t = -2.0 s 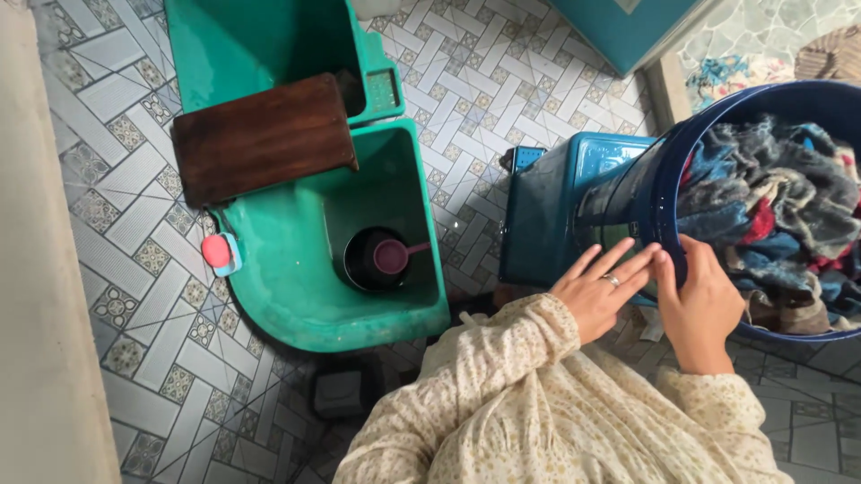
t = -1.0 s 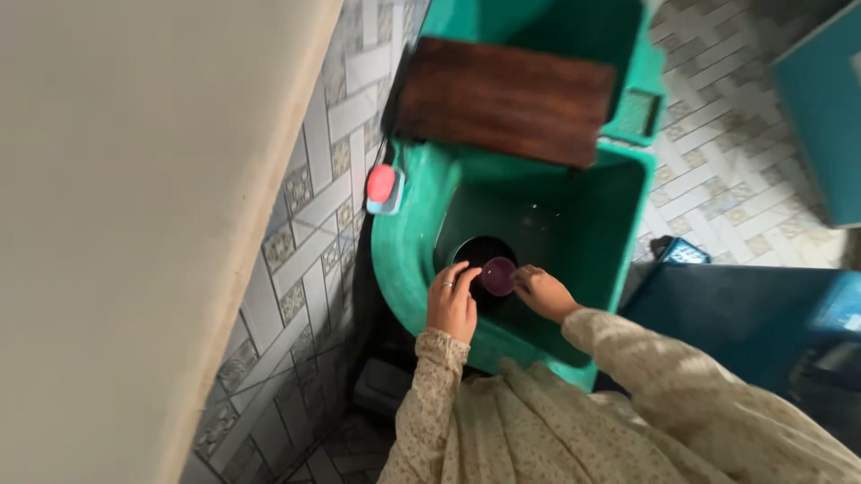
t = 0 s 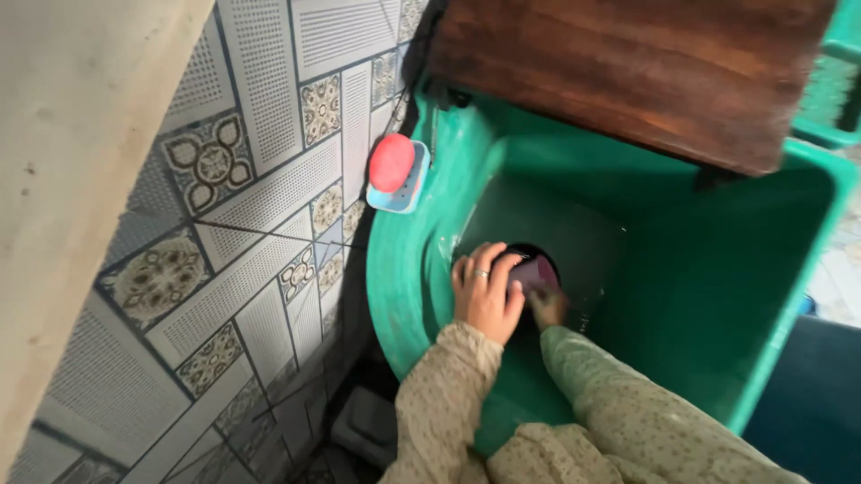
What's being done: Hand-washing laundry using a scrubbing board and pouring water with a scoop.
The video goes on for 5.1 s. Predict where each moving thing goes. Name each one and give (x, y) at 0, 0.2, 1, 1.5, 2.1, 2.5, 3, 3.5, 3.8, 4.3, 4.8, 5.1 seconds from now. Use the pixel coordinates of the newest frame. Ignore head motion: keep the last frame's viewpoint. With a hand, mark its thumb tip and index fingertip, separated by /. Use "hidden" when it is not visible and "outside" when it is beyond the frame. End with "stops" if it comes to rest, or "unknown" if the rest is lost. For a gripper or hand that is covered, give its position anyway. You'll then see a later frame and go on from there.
pink plastic water scoop: (535, 274) (540, 274) (712, 233) hidden hidden hidden hidden hidden hidden hidden hidden hidden
left hand: (519, 287)/(519, 259) (530, 282)/(534, 251) (669, 357)/(672, 370) unknown
right hand: (528, 289)/(530, 281) (557, 270)/(554, 266) outside unknown

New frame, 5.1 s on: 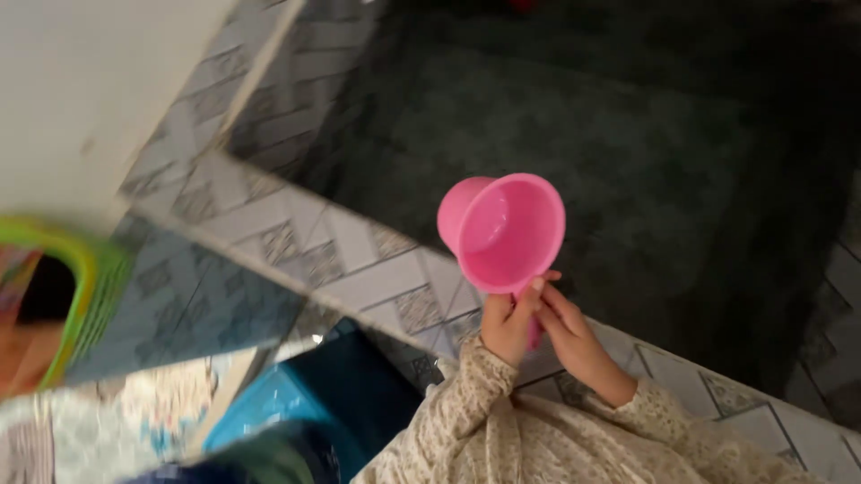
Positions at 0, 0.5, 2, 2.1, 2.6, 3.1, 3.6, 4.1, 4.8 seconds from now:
pink plastic water scoop: (506, 234) (540, 193) (529, 187) (538, 185) (300, 303) (282, 371) (273, 419) outside outside
dark blue bucket of laundry: (256, 463) (256, 463) (256, 463) (256, 463) (256, 463) (256, 463) (256, 463) (256, 463) outside
left hand: (533, 281)/(549, 278) (549, 235)/(551, 249) (526, 219)/(507, 224) (529, 214)/(515, 226) (325, 346)/(327, 345) (320, 414)/(308, 416) (329, 438)/(337, 433) outside outside
right hand: (538, 305)/(527, 280) (577, 269)/(563, 271) (608, 191)/(581, 194) (601, 166)/(568, 167) (465, 240)/(448, 249) (345, 391)/(343, 384) (351, 445)/(334, 431) outside outside

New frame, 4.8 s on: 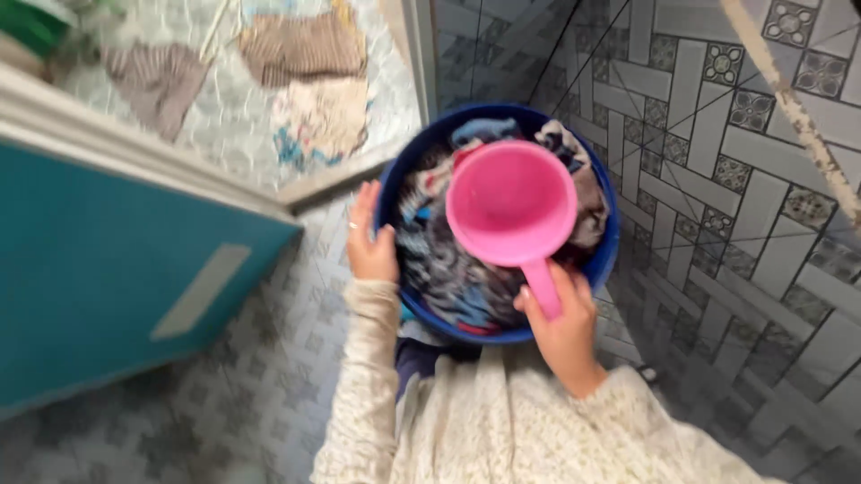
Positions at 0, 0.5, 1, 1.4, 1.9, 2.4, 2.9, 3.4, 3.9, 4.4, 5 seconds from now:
pink plastic water scoop: (513, 206) (509, 196) (538, 202) (530, 202) (504, 210) (615, 162) (689, 148) (679, 139) (732, 129) (705, 133) (694, 125)
dark blue bucket of laundry: (495, 223) (496, 220) (501, 212) (492, 204) (494, 201) (580, 169) (654, 159) (654, 167) (651, 174) stops
left hand: (389, 225)/(375, 178) (445, 251)/(453, 227) (426, 251)/(445, 222) (422, 233)/(415, 224) (405, 232)/(397, 214) (507, 213)/(493, 201) (583, 210)/(566, 203) (575, 229)/(621, 181) (578, 197)/(630, 174) (598, 221)/(617, 196) (696, 223)/(682, 161)
right hand: (528, 283)/(539, 252) (474, 278)/(493, 256) (469, 271)/(489, 259) (453, 249)/(471, 248) (441, 253)/(453, 251) (544, 224)/(567, 214) (623, 221)/(657, 203) (621, 213)/(655, 192) (692, 204)/(742, 190) (686, 218)/(702, 199) (683, 220)/(693, 200)

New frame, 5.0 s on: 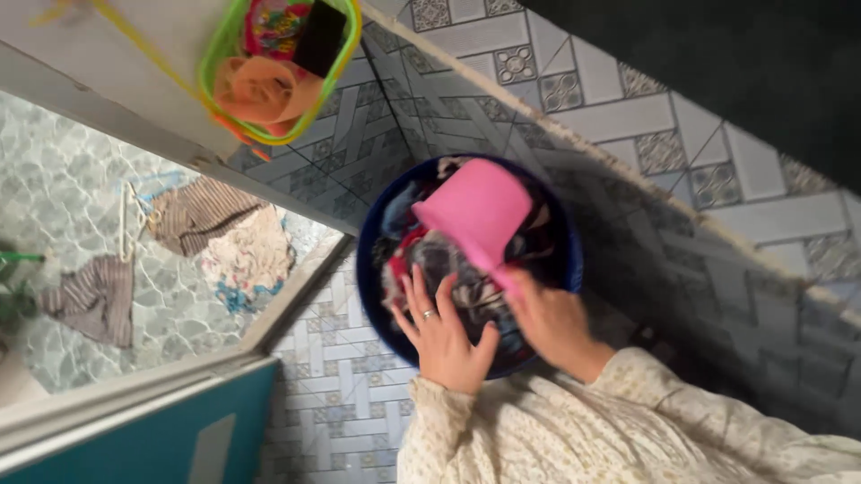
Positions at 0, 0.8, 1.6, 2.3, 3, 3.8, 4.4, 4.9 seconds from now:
pink plastic water scoop: (475, 214) (759, 135) (700, 177) (758, 59) (473, 185) (478, 216) (757, 105) (754, 171)
left hand: (497, 324)/(457, 277) (760, 197)/(757, 161) (759, 157)/(747, 134) (721, 31)/(719, 17) (454, 278)/(442, 257) (513, 299)/(466, 252) (736, 151)/(715, 100) (782, 161)/(762, 97)
right hand: (508, 298)/(510, 274) (799, 163)/(790, 161) (717, 199)/(711, 203) (846, 97)/(821, 124) (563, 212)/(563, 193) (577, 251)/(571, 238) (846, 169)/(804, 162) (797, 203)/(776, 204)

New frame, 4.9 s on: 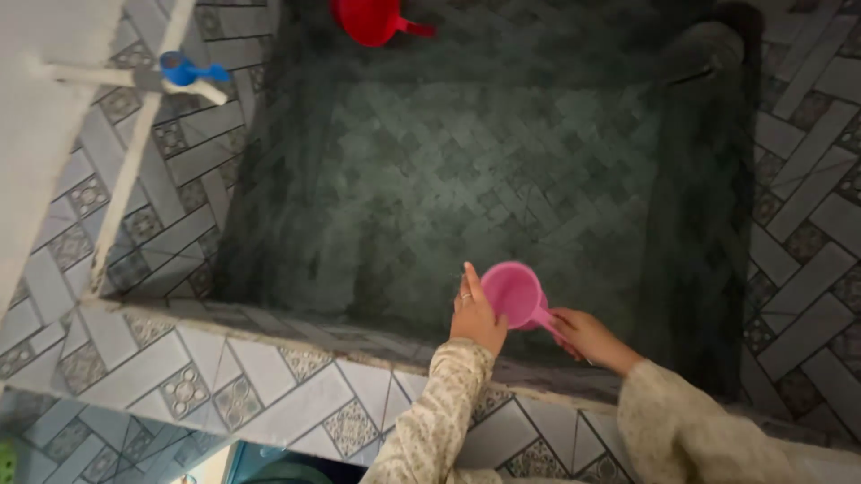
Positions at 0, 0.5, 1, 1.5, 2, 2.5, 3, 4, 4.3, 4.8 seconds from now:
pink plastic water scoop: (511, 294) (479, 276) (395, 306) outside outside outside outside (505, 315) (484, 294) (399, 295)
left hand: (505, 315)/(462, 265) (498, 314)/(477, 274) (399, 356)/(393, 343) outside outside outside outside (502, 331)/(477, 294) (502, 331)/(481, 298) (378, 385)/(324, 353)
right hand: (552, 318)/(543, 315) (505, 293)/(509, 302) (462, 323)/(468, 341) outside outside outside outside (529, 324)/(531, 331) (514, 311)/(514, 309) (470, 314)/(469, 331)

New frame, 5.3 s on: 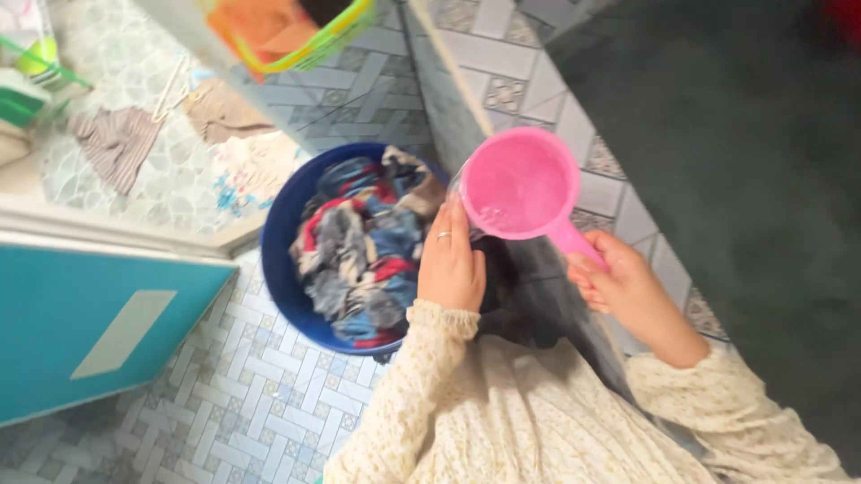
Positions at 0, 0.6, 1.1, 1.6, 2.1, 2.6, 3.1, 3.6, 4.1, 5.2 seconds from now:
pink plastic water scoop: (521, 186) (396, 153) (382, 226) (626, 205) (721, 293) (654, 304) (702, 255) (661, 183) (444, 161) (397, 221)
left hand: (470, 251)/(456, 196) (353, 258)/(334, 219) (364, 278)/(349, 264) (573, 250)/(571, 191) (722, 298)/(743, 248) (704, 316)/(710, 277) (719, 265)/(733, 211) (635, 199)/(625, 152) (395, 251)/(394, 219) (419, 291)/(412, 256)
right hand: (574, 261)/(573, 260) (432, 229)/(444, 215) (434, 302)/(439, 282) (672, 289)/(654, 271) (741, 342)/(725, 342) (651, 326)/(644, 341) (726, 305)/(719, 312) (706, 265)/(695, 271) (493, 227)/(505, 215) (466, 271)/(460, 256)

